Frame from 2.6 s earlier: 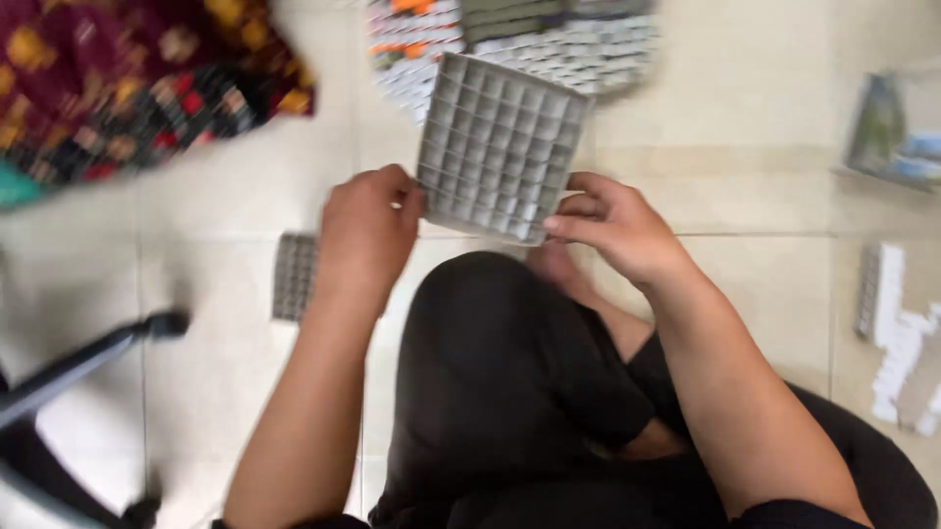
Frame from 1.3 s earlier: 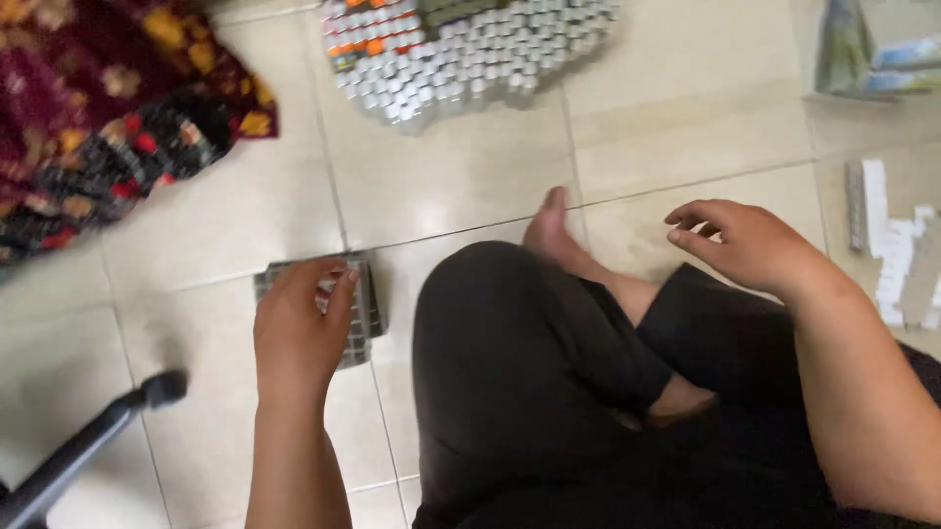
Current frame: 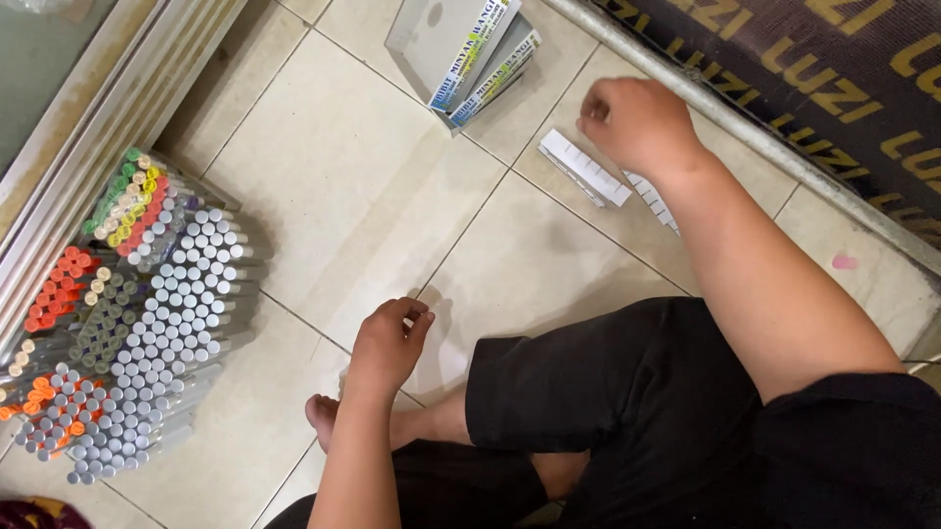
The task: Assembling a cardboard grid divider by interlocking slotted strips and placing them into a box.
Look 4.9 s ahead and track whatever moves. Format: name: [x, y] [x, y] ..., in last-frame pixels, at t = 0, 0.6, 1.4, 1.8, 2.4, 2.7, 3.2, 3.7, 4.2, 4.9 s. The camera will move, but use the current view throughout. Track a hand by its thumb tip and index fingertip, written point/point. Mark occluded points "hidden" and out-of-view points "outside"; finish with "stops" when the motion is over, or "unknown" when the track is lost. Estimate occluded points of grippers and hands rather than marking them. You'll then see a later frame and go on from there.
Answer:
white slotted cardboard strip: [585, 166] [579, 163] [591, 153] [438, 304] [431, 310] [426, 305] [423, 307] [418, 310] [413, 310] [405, 306]
slotted cardboard strip: hidden hidden hidden hidden hidden hidden hidden [688, 179] [708, 136] [568, 167]
left hand: [428, 317]/[425, 312] [425, 319]/[421, 314] [427, 321]/[423, 315] [443, 313]/[447, 307] [436, 313]/[440, 313] [430, 308]/[435, 309] [426, 310]/[431, 308] [421, 312]/[430, 313] [416, 310]/[419, 318] [409, 308]/[417, 306]
right hand: [584, 124]/[591, 119] [595, 167]/[605, 160] [598, 151]/[605, 145] [445, 299]/[446, 290] [694, 167]/[702, 158] [655, 175]/[680, 163] [669, 170]/[690, 161] [689, 169]/[702, 156] [710, 138]/[718, 135] [567, 179]/[578, 144]

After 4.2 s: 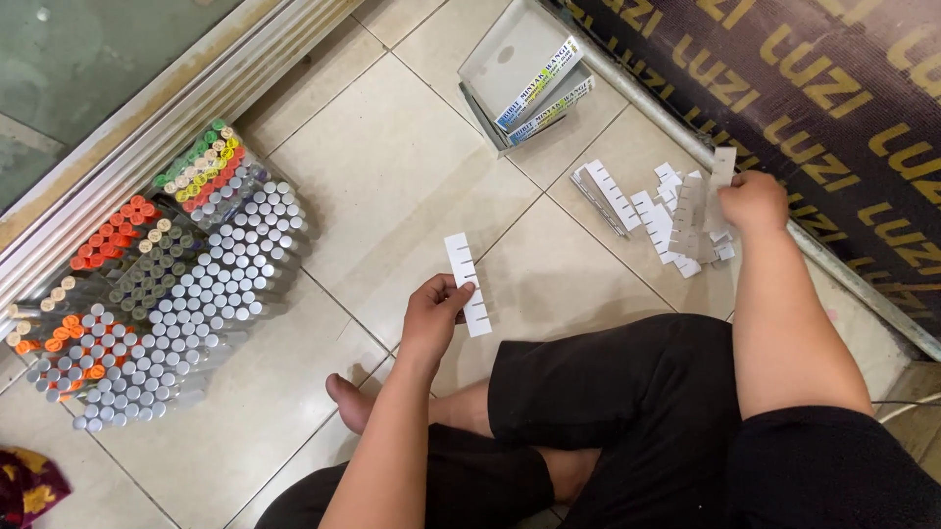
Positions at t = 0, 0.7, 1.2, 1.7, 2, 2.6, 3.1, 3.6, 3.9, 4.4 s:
slotted cardboard strip: [720, 188] [619, 181] [519, 214] [491, 225] [479, 236] [478, 242] [467, 245] stops
left hand: [471, 285]/[473, 292] [469, 279]/[472, 281] [465, 276]/[467, 275] [468, 279]/[464, 269] [470, 281]/[467, 272] [475, 280]/[472, 272] [475, 283]/[476, 276] stops
right hand: [723, 189]/[729, 189] [618, 190]/[630, 163] [519, 224]/[513, 216] [501, 235]/[494, 230] [489, 246]/[484, 242] [483, 251]/[476, 248] [482, 260]/[475, 255] [652, 198]/[658, 189] [625, 218]/[642, 202] [631, 207]/[638, 199]

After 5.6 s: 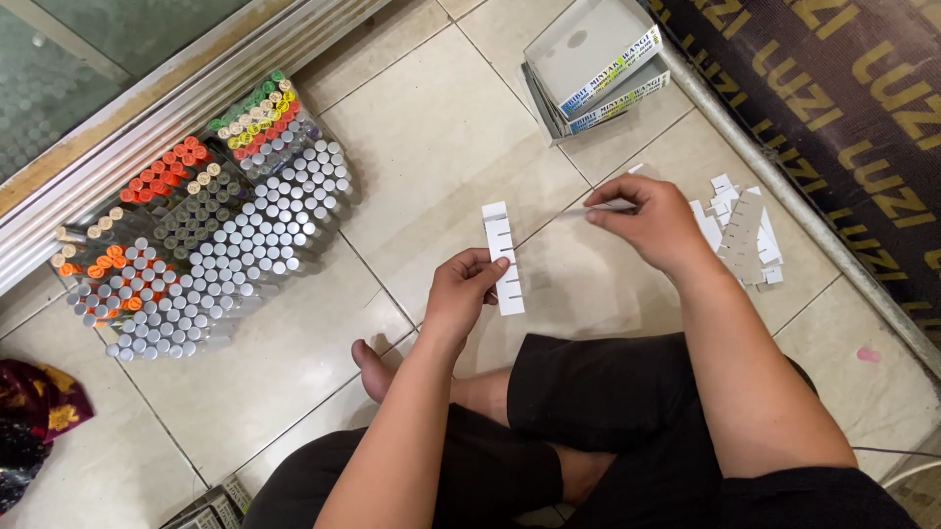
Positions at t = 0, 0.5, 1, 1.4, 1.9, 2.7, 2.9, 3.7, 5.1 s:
slotted cardboard strip: [606, 207] [535, 234] [524, 242] [524, 242] [519, 241] [517, 244] [516, 242] hidden hidden
slotted cardboard strip: hidden hidden hidden hidden hidden [661, 202] [661, 202] [654, 197] [518, 240]
left hand: [508, 261]/[509, 261] [510, 263]/[511, 262] [509, 260]/[510, 262] [508, 261]/[508, 263] [514, 264]/[515, 265] [516, 264]/[517, 265] [513, 264]/[514, 263] [498, 262]/[500, 263] [498, 251]/[484, 238]
right hand: [591, 221]/[592, 200] [540, 229]/[526, 219] [532, 232]/[521, 219] [532, 230]/[517, 218] [525, 235]/[510, 225] [524, 239]/[501, 229] [530, 240]/[501, 229] [659, 224]/[676, 209] [531, 254]/[524, 247]

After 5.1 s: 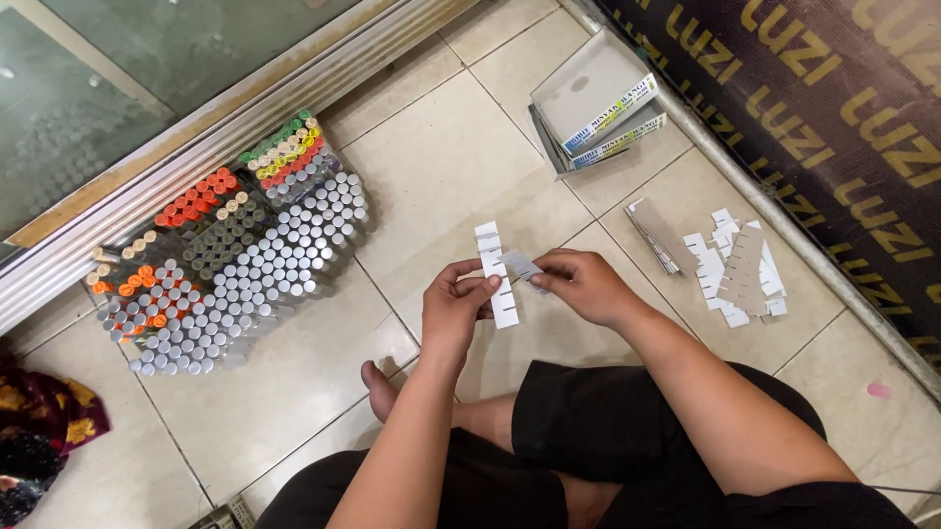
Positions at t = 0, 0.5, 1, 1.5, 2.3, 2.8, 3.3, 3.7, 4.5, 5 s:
white slotted cardboard strip: [497, 275] [498, 276] [504, 278] [516, 277] [511, 277] [509, 275] [510, 273] [502, 267] stops
slotted cardboard strip: hidden hidden hidden [656, 229] [656, 229] [654, 229] [649, 195] [529, 266] [520, 279] hidden
right hand: [533, 280]/[526, 273] [535, 273]/[528, 266] [522, 281]/[512, 276] [526, 283]/[516, 276] [658, 243]/[671, 224] [653, 241]/[671, 229] [645, 219]/[642, 206] [540, 273]/[530, 271] [518, 289]/[513, 290] [611, 253]/[607, 246]

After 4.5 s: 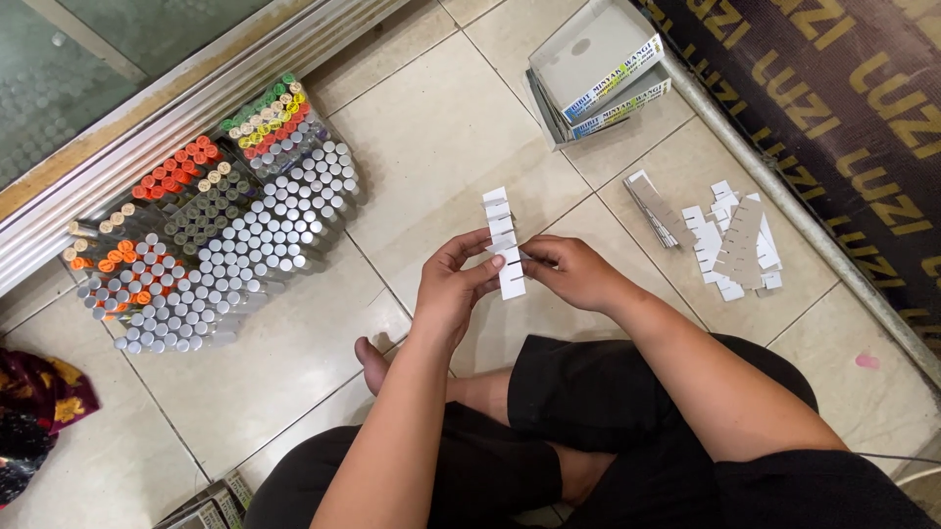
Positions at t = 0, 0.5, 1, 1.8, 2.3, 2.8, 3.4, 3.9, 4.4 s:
slotted cardboard strip: hidden hidden [651, 204] [675, 194] [529, 252] [516, 262] stops
left hand: [507, 258]/[494, 232] [502, 259]/[490, 234] [502, 259]/[488, 231] [500, 258]/[487, 231] [489, 248]/[476, 226] [490, 252]/[477, 228] [489, 251]/[477, 228] [489, 254]/[478, 228] [490, 259]/[481, 233]
right hand: [516, 265]/[511, 265] [610, 228]/[606, 220] [653, 220]/[670, 204] [670, 195]/[674, 190] [542, 265]/[534, 249] [521, 271]/[511, 262] [519, 269]/[511, 266] [517, 275]/[505, 267] [525, 272]/[506, 269]

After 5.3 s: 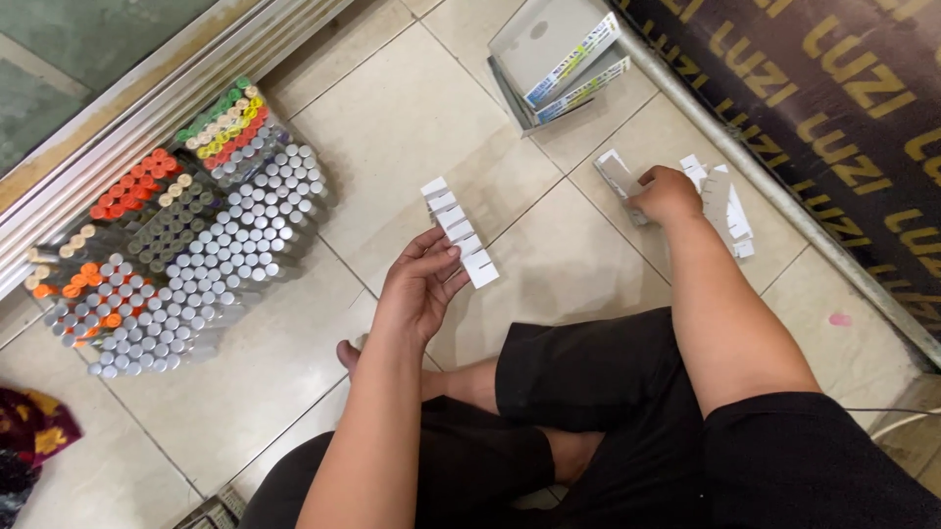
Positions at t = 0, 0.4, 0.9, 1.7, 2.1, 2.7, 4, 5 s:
white slotted cardboard strip: [459, 232] [462, 231] [456, 228] [438, 221] [437, 221] [444, 224] [470, 236] [496, 250]
slotted cardboard strip: [620, 182] [625, 181] [606, 145] [490, 244] [487, 250] [479, 267] [488, 271] [505, 290]
left hand: [459, 251]/[447, 229] [458, 250]/[445, 230] [452, 248]/[439, 226] [438, 240]/[422, 219] [437, 241]/[421, 220] [444, 241]/[428, 222] [469, 252]/[451, 232] [493, 265]/[476, 244]
right hand: [627, 203]/[643, 186] [633, 196]/[649, 182] [614, 170]/[611, 158] [502, 254]/[498, 249] [494, 261]/[494, 258] [485, 274]/[485, 272] [512, 207]/[506, 187] [503, 233]/[487, 209]

